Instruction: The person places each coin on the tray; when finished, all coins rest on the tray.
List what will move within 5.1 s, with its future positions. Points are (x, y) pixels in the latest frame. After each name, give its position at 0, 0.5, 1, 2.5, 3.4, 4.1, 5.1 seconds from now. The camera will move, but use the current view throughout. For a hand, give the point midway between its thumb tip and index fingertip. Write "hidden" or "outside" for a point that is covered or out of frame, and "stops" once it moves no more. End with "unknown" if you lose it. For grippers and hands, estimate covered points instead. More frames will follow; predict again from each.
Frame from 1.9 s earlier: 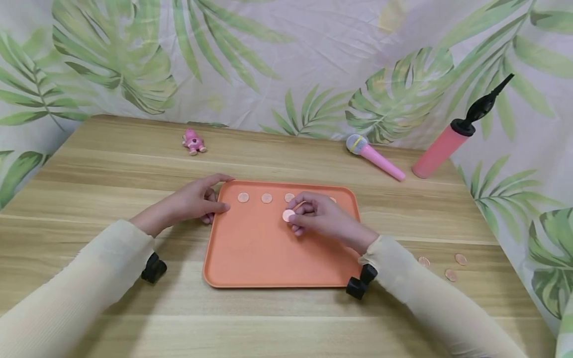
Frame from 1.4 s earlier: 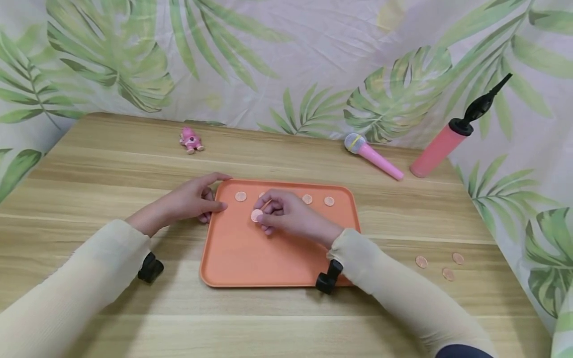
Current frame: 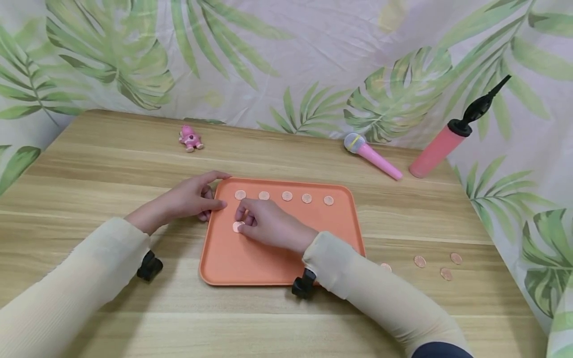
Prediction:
copper coin: (420, 262) (420, 262) (420, 262) (419, 261) (419, 262) hidden (397, 236)
right hand: (228, 224) (240, 226) (290, 222) (404, 258) (405, 259) (408, 258) (383, 237)

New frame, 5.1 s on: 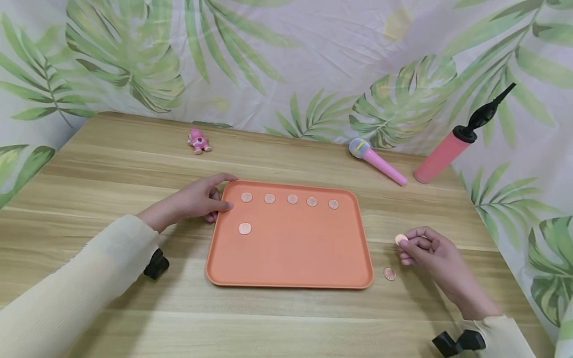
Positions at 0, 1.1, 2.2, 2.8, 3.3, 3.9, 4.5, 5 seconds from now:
copper coin: (401, 240) (287, 220) (271, 227) stops
right hand: (387, 241) (277, 219) (260, 226) (260, 226) (275, 223) (338, 232) (378, 266) (378, 270)

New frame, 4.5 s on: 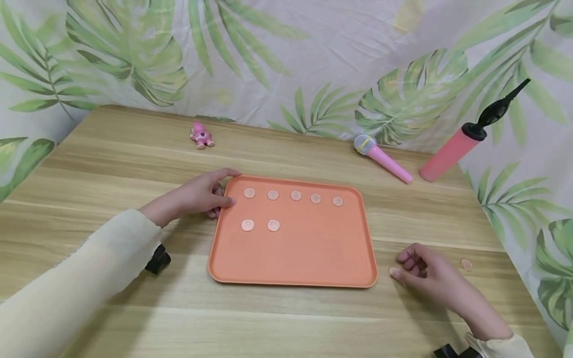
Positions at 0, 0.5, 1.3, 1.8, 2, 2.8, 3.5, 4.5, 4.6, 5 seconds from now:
copper coin: (394, 272) (396, 272) (398, 264) (399, 248) (383, 240) (317, 219) (298, 227) stops
right hand: (382, 265) (382, 270) (387, 264) (386, 251) (370, 240) (306, 219) (286, 226) (291, 223) (297, 223) (332, 223)

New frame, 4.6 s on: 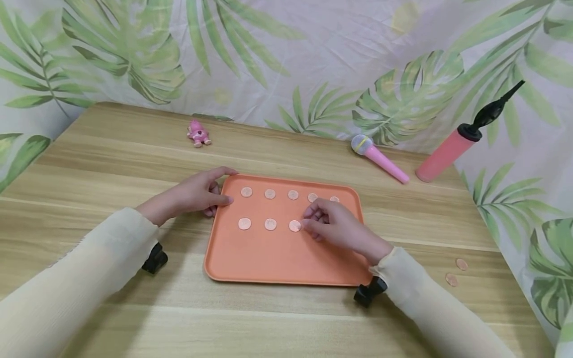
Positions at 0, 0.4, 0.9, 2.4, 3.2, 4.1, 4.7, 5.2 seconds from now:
copper coin: (452, 279) (452, 279) hidden (450, 278) (435, 261) (369, 233) (321, 226) (316, 227)
right hand: (294, 222) (329, 222) (388, 235) (437, 274) (420, 261) (355, 233) (310, 226) (303, 227)

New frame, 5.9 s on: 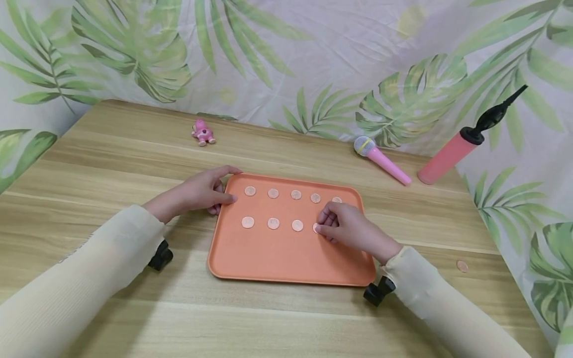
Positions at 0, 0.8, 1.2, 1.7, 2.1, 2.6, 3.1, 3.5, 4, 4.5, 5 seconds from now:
copper coin: (462, 266) (462, 266) hidden hidden hidden (461, 264) (465, 265) (451, 259) (433, 249) (393, 232) (361, 225)
right hand: (307, 226) (340, 221) (390, 231) (443, 249) (448, 258) (450, 261) (450, 263) (447, 259) (420, 249) (380, 232) (349, 225)

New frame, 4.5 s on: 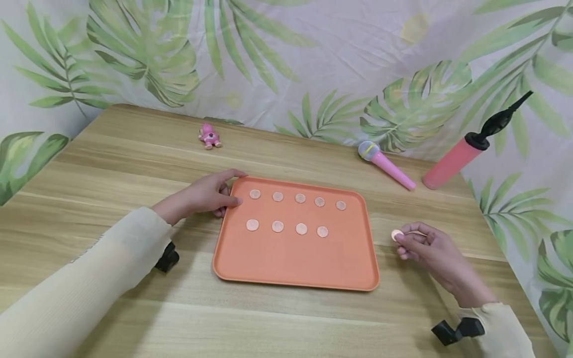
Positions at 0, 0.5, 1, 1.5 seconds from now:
copper coin: (397, 236) (365, 228) (346, 232) (341, 233)
right hand: (384, 236) (353, 228) (335, 230) (329, 232)

